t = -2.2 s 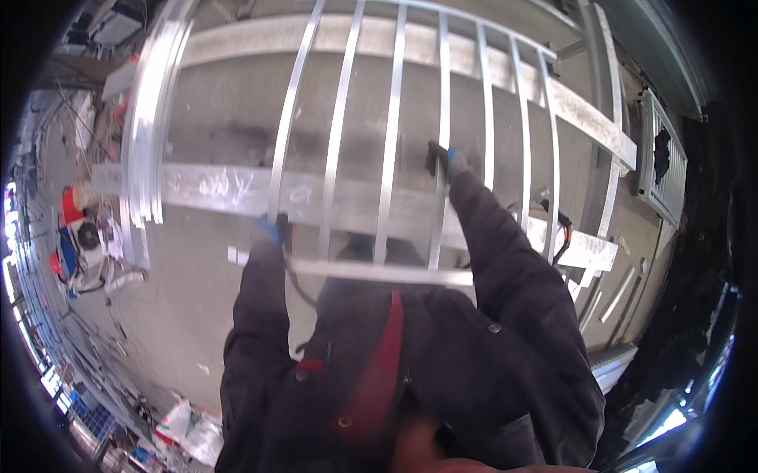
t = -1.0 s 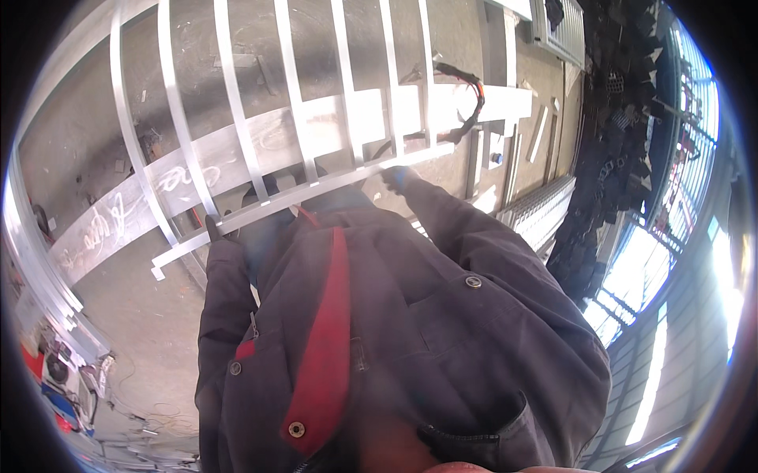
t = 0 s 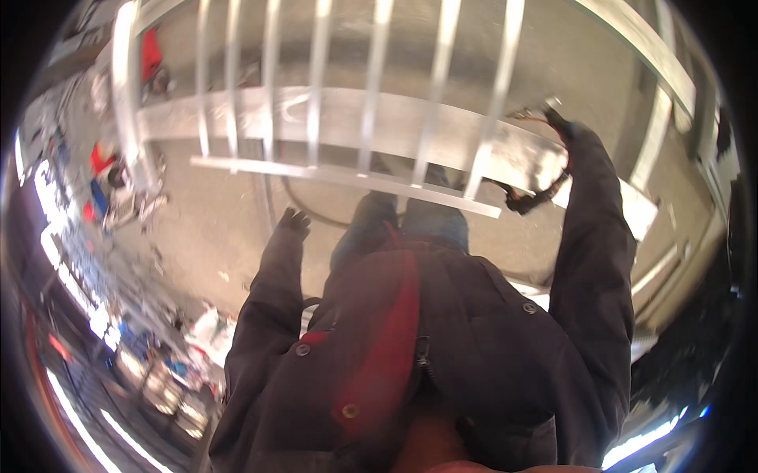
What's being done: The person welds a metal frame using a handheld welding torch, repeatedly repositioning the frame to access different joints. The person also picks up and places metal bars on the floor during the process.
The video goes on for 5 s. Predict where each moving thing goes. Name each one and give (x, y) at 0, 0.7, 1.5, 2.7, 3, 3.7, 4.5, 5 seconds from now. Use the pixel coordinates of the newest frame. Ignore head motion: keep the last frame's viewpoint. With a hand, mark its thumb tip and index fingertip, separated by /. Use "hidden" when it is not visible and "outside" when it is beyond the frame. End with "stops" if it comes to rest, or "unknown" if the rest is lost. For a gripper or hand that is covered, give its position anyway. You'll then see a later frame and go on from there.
silver metal frame with parallel bars: (320, 53) (320, 53) (320, 53) (286, 64) (257, 72) (227, 105) (237, 94) (235, 96)
handheld welding torch with red hose: (554, 118) (630, 151) (475, 305) (209, 177) (167, 184) (187, 146) stops
left hand: (287, 209)/(296, 206) (330, 192)/(334, 188) (313, 150)/(334, 150) (304, 183)/(314, 186) (288, 172)/(295, 168) (261, 174)/(268, 167) stops
right hand: (554, 115)/(568, 120) (602, 222)/(604, 212) (429, 348)/(445, 310) (200, 205)/(236, 181) (161, 203)/(208, 183) (187, 154)/(202, 152) (192, 153)/(205, 150) (192, 153)/(209, 150)

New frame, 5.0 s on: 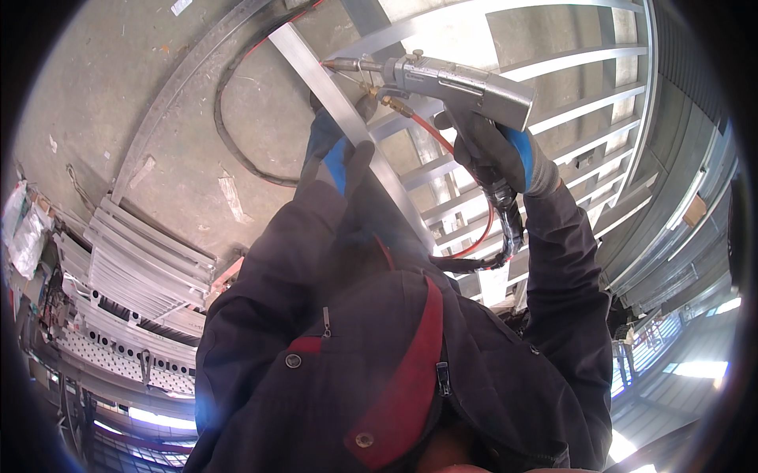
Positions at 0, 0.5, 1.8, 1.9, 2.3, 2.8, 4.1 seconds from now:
silver metal frame with parallel bars: (542, 156) (542, 156) (539, 158) (540, 159) (540, 163) (542, 204) (537, 202)
handheld welding torch with red hose: (459, 88) (457, 87) (460, 97) (461, 98) (486, 116) (495, 170) (479, 161)
left hand: (365, 147)/(363, 134) (365, 147)/(361, 131) (364, 145)/(361, 131) (365, 144)/(362, 132) (365, 145)/(360, 126) (314, 94)/(320, 92) (327, 88)/(323, 85)
right hand: (474, 120)/(447, 117) (471, 120)/(447, 117) (467, 130)/(450, 128) (467, 132)/(451, 129) (491, 151)/(469, 140) (501, 202)/(481, 190) (482, 188)/(469, 181)

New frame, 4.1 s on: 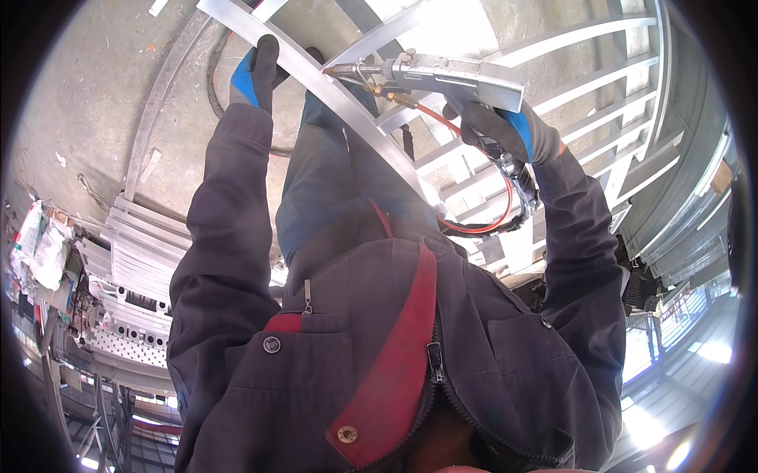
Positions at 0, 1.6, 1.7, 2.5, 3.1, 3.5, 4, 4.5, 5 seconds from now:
silver metal frame with parallel bars: (533, 114) (542, 136) (543, 140) (544, 183) (547, 179) (546, 163) stops
handheld welding torch with red hose: (457, 80) (518, 123) (523, 128) (548, 265) (496, 171) (493, 164) (490, 158) (487, 158) (488, 163)
left hand: (272, 37)/(279, 39) (263, 41)/(275, 39) (262, 43)/(277, 41) (354, 126)/(361, 126) (347, 120)/(351, 111) (390, 153)/(392, 160) (393, 154)/(394, 149) (392, 154)/(396, 152) (394, 153)/(394, 160)
right hand: (464, 111)/(451, 109) (523, 163)/(485, 149) (530, 171)/(489, 154) (547, 285)/(532, 261) (498, 205)/(489, 189) (495, 199)/(480, 185) (495, 191)/(481, 179) (489, 194)/(477, 183) (488, 201)/(476, 183)

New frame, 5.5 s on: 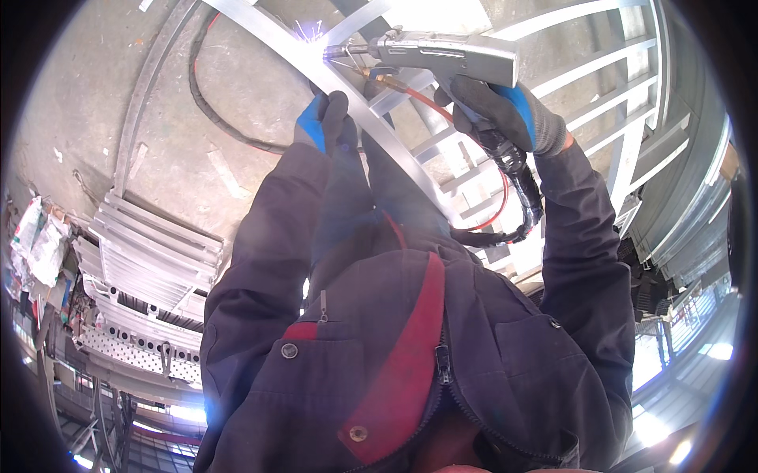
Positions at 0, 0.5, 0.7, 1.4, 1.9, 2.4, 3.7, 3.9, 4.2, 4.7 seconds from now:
silver metal frame with parallel bars: (540, 90) (540, 89) (542, 88) (528, 109) (529, 111) (529, 111) (525, 119) (526, 122) (526, 122) (516, 130)
handheld welding torch with red hose: (448, 57) (452, 63) (474, 84) (492, 136) (489, 133) (483, 131) (485, 137) (486, 140) (512, 167) (534, 240)
left hand: (342, 95)/(343, 107) (341, 98)/(343, 99) (335, 90)/(335, 88) (309, 54)/(308, 57) (309, 54)/(307, 54) (308, 53)/(307, 55) (306, 54)/(304, 55) (306, 53)/(304, 55) (301, 51)/(298, 55) (301, 45)/(297, 48)
right hand: (458, 97)/(446, 100) (462, 104)/(448, 106) (488, 112)/(464, 115) (502, 162)/(481, 158) (496, 163)/(478, 160) (489, 162)/(476, 156) (490, 176)/(479, 158) (490, 179)/(478, 164) (517, 193)/(495, 187) (528, 264)/(516, 247)

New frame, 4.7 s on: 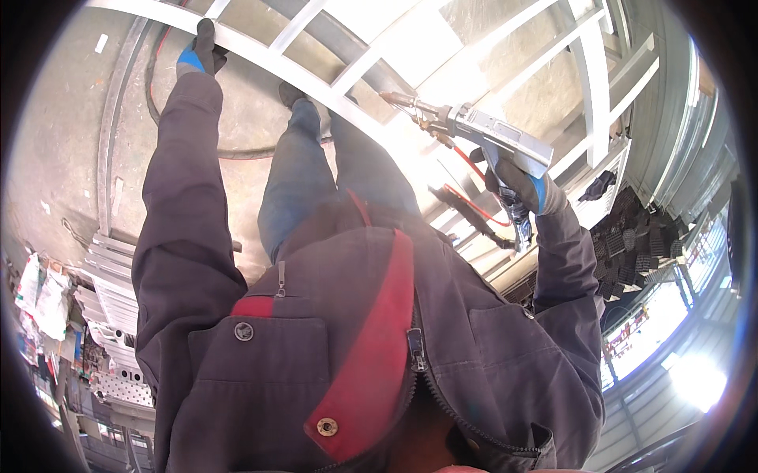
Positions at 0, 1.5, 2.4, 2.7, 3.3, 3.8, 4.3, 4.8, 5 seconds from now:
silver metal frame with parallel bars: (420, 14) (404, 17) (400, 33) (399, 36) (401, 36) (387, 48) (371, 58) stops
handheld welding torch with red hose: (497, 136) (441, 90) (439, 81) (437, 81) (444, 86) (474, 111) (480, 136) stops
left hand: (208, 22)/(214, 32) (260, 46)/(258, 54) (256, 47)/(257, 51) (256, 47)/(256, 52) (255, 47)/(252, 54) (253, 47)/(250, 56) (242, 47)/(244, 51) stops
right hand: (499, 165)/(480, 155) (453, 112)/(448, 122) (453, 106)/(446, 112) (454, 108)/(439, 105) (457, 114)/(448, 117) (481, 136)/(469, 136) (488, 157)/(477, 147) (481, 160)/(470, 153) (483, 158)/(473, 152)

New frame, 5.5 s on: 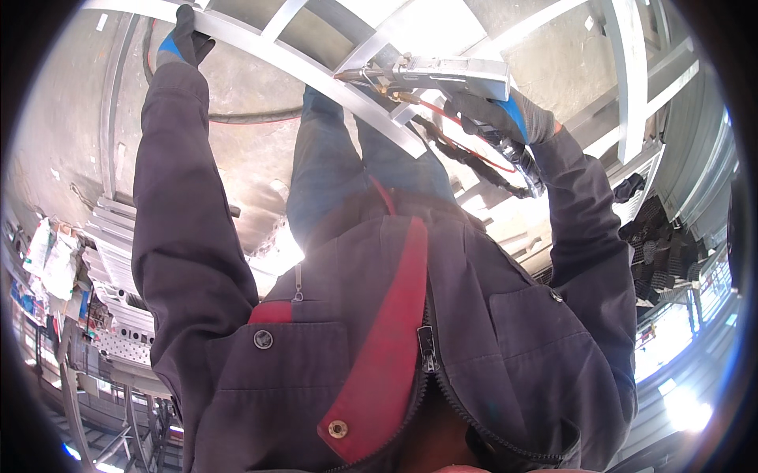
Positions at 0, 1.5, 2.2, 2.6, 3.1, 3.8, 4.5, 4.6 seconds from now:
silver metal frame with parallel bars: (332, 9) (296, 2) (286, 1) (300, 21) stops
handheld welding torch with red hose: (452, 77) (499, 103) (484, 143) (473, 130) stops
left hand: (187, 10)/(197, 16) (194, 18)/(211, 20) (209, 19)/(224, 21) (220, 18)/(231, 23) stops
right hand: (460, 101)/(454, 103) (502, 131)/(486, 122) (486, 167)/(473, 154) (477, 162)/(467, 149) (474, 156)/(465, 149) (486, 149)/(472, 144) (496, 147)/(477, 145) (494, 145)/(474, 145)

